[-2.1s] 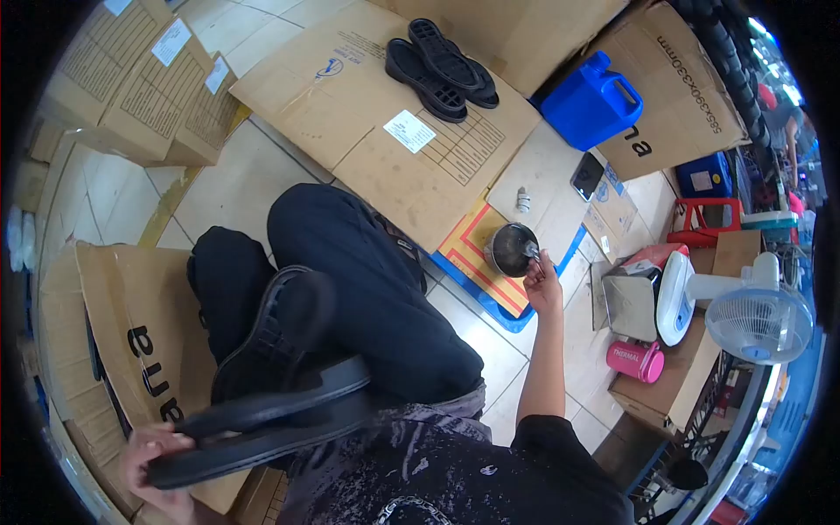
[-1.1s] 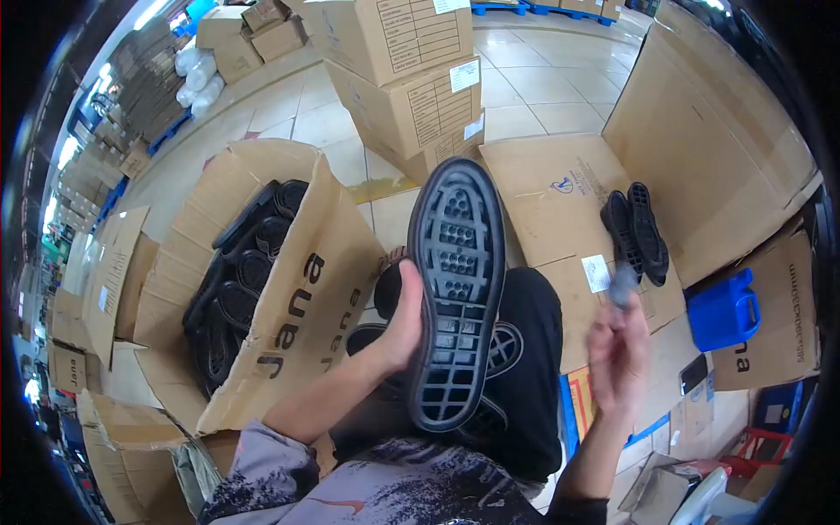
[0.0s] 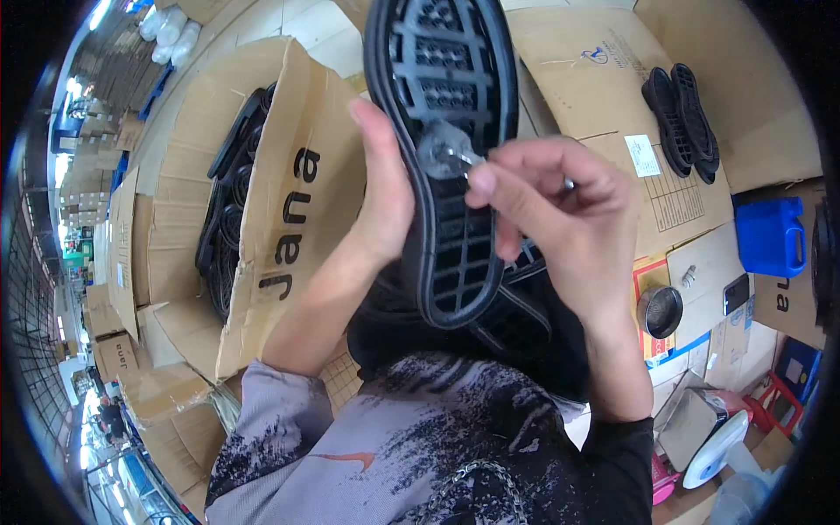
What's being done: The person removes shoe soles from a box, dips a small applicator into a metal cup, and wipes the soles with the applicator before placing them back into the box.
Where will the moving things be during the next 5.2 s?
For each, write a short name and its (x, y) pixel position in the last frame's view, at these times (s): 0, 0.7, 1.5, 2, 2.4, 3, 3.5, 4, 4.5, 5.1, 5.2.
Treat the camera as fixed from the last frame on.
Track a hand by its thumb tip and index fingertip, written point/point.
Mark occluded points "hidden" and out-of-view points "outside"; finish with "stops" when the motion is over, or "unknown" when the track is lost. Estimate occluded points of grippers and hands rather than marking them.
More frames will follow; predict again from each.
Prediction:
small swab applicator with metal clip: (449, 151) (546, 68) (456, 286) (463, 158) (546, 263) hidden hidden (614, 194) (655, 198) (702, 201) (724, 216)
black rubber shoe sole: (446, 151) (477, 198) (406, 130) (447, 151) (337, 137) (186, 277) (202, 267) stops
black rubber shoe sole: (514, 333) (514, 333) (514, 333) (514, 333) (514, 333) (514, 333) (514, 333) (514, 333) (494, 243) (592, 279) (598, 266)
left hand: (335, 100)/(472, 114) (373, 124)/(509, 170) (287, 89)/(429, 85) (352, 93)/(473, 106) (238, 115)/(339, 88) (159, 271)/(171, 281) (177, 266)/(181, 279) (294, 242)/(283, 225) (486, 243)/(489, 217) (552, 323)/(555, 277) (555, 309)/(553, 266)
right hand: (485, 175)/(490, 172) (597, 129)/(593, 100) (495, 311)/(497, 304) (515, 210)/(498, 188) (554, 297)/(556, 280) (636, 206)/(651, 214) (623, 219)/(639, 226) (630, 217)/(635, 212) (675, 219)/(661, 196) (710, 236)/(686, 195) (731, 251)/(718, 233)

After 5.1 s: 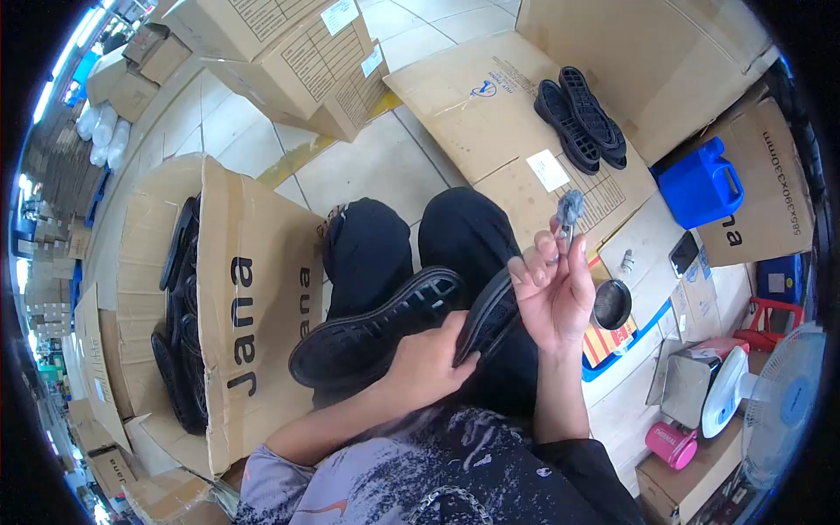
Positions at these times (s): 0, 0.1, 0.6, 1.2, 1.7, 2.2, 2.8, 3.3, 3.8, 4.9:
small swab applicator with metal clip: (570, 214) (595, 219) (464, 183) (375, 262) (410, 250) (387, 179) (391, 263) (351, 326) (350, 352) (540, 207)
black rubber shoe sole: (488, 318) (481, 308) (430, 280) (399, 260) (368, 245) (373, 250) (361, 236) (361, 231) (318, 228) (157, 304)
left hand: (476, 361)/(466, 322) (469, 350)/(458, 314) (363, 290)/(442, 258) (312, 267)/(406, 277) (279, 236)/(386, 218) (283, 250)/(394, 237) (283, 239)/(385, 232) (270, 226)/(371, 209) (237, 220)/(325, 189) (130, 300)/(150, 300)
right hand: (588, 241)/(552, 215) (615, 245)/(591, 238) (484, 216)/(469, 195) (395, 289)/(394, 261) (449, 281)/(444, 248) (443, 215)/(416, 174) (440, 293)/(421, 264) (383, 332)/(369, 313) (386, 369)/(370, 360) (560, 219)/(553, 202)

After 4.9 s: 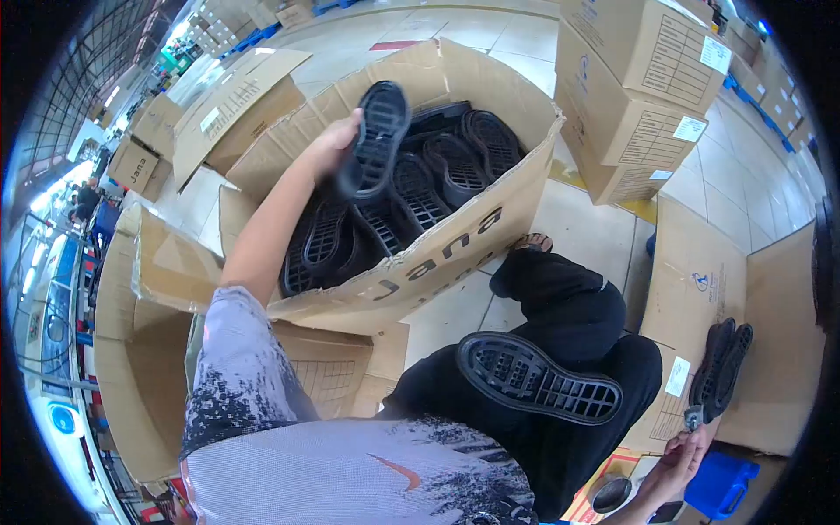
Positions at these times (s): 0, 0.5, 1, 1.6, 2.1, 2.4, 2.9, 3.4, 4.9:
small swab applicator with metal clip: (694, 420) (684, 421) (652, 488) (626, 512) (610, 519) outside (695, 356) (692, 332) (618, 361)
black rubber shoe sole: (538, 378) (538, 378) (560, 391) (522, 377) (532, 383) (556, 400) (591, 355) (599, 349) (584, 316)
left hand: (361, 110)/(376, 132) (408, 91)/(408, 86) (560, 414)/(601, 387) (503, 395)/(533, 364) (538, 430)/(553, 412) (551, 397)/(563, 424) (583, 360)/(608, 379) (601, 348)/(616, 366) (578, 301)/(595, 330)
right hand: (696, 437)/(700, 424) (687, 435)/(692, 422) (649, 494)/(652, 497) (624, 515)/(624, 519) (606, 524)/(604, 521) outside (697, 379)/(680, 366) (690, 350)/(675, 340) (614, 387)/(627, 377)

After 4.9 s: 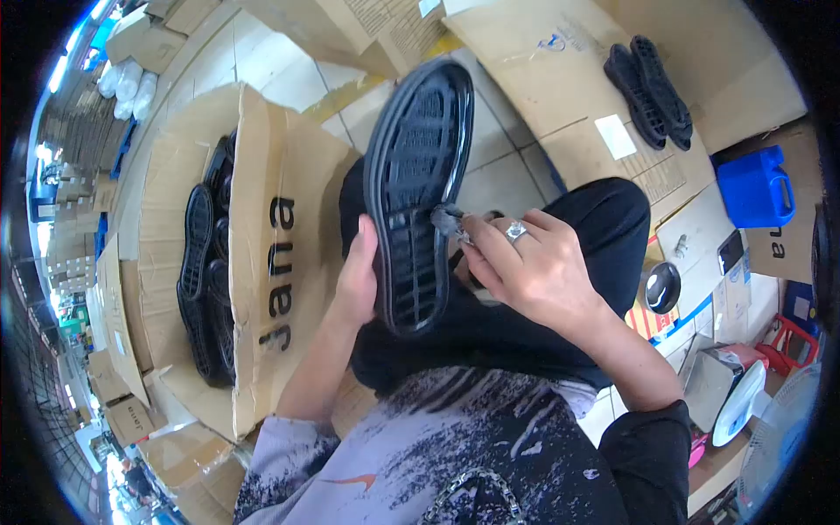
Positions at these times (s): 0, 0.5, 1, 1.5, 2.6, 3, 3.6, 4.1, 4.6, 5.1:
small swab applicator with metal clip: (449, 222) (413, 268) (412, 305) (413, 234) (556, 197) (587, 189) (561, 174) (665, 123) (689, 77) (680, 80)
black rubber shoe sole: (417, 197) (408, 176) (396, 182) (407, 199) hidden hidden hidden hidden hidden hidden
black rubber shoe sole: hidden hidden hidden hidden (236, 151) (186, 176) (225, 143) (216, 144) stops
left hand: (347, 217)/(420, 207) (345, 194)/(427, 177) (342, 190)/(418, 174) (359, 193)/(432, 188) (225, 156)/(234, 157) (170, 188)/(181, 188) (200, 129)/(209, 120) (177, 184)/(178, 172) (593, 83)/(589, 86) (635, 71)/(631, 88)
right hand: (481, 246)/(478, 226) (433, 288)/(428, 275) (449, 318)/(435, 298) (448, 263)/(429, 234) (560, 212)/(564, 197) (589, 204)/(595, 190) (564, 188)/(570, 174) (669, 135)/(646, 133) (698, 80)/(689, 88) (682, 75)/(679, 81)

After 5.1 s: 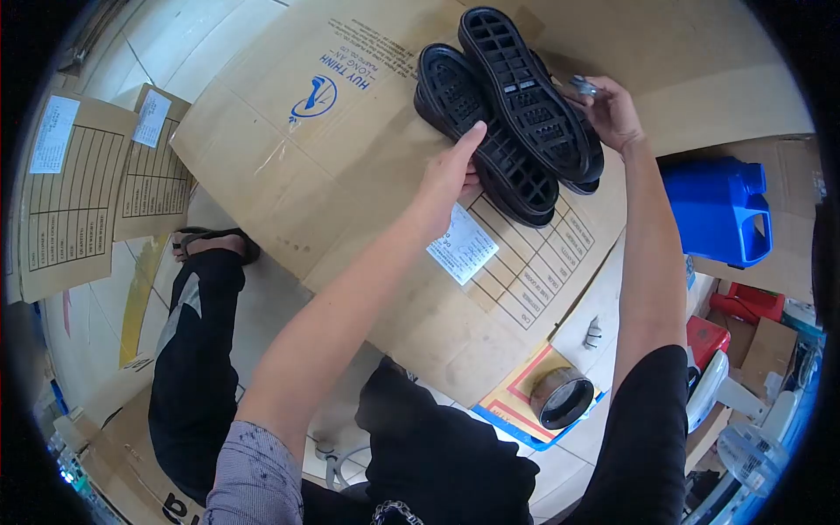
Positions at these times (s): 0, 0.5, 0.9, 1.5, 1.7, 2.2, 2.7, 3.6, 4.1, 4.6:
small swab applicator with metal clip: (583, 87) (576, 87) (616, 106) hidden hidden outside outside hidden outside hidden
black rubber shoe sole: (524, 96) (503, 110) (478, 133) hidden hidden outside outside outside hidden outside
black rubber shoe sole: (484, 135) (471, 157) (428, 210) hidden hidden outside outside stops
stacked black rubber shoe soles: (575, 144) (560, 151) (557, 166) hidden hidden outside outside stops
left hand: (484, 129)/(482, 149) (491, 167)/(473, 163) (459, 243)/(439, 216) unknown
right hand: (585, 75)/(580, 89) (583, 77)/(575, 90) (628, 86)/(604, 104) unknown

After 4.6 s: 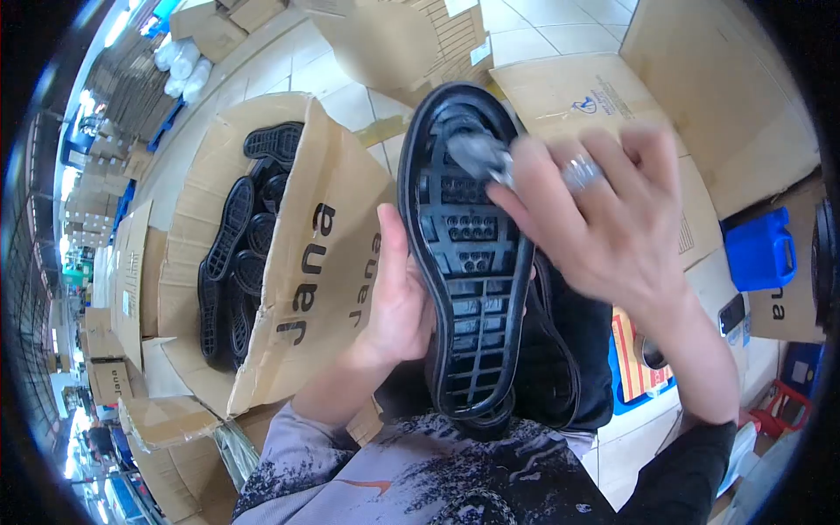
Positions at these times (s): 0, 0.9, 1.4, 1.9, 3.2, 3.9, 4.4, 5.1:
small swab applicator with metal clip: (482, 156) (493, 305) (463, 223) (540, 294) (534, 261) (504, 173) (457, 306) (524, 148)
black rubber shoe sole: (467, 252) (431, 217) (450, 230) (298, 249) hidden hidden hidden hidden
black rubber shoe sole: (483, 423) (483, 423) (483, 423) (483, 423) (388, 313) (487, 279) (449, 257) (495, 275)
left hand: (359, 209)/(485, 198) (330, 183)/(436, 151) (365, 180)/(459, 168) (219, 214)/(296, 175) (387, 342)/(395, 320) (404, 293)/(488, 252) (366, 244)/(470, 198) (399, 245)/(506, 249)
right hand: (514, 185)/(536, 147) (535, 306)/(540, 311) (501, 247)/(506, 240) (546, 312)/(564, 295) (563, 267)/(549, 290) (532, 184)/(518, 217) (472, 330)/(489, 326) (568, 170)/(569, 157)

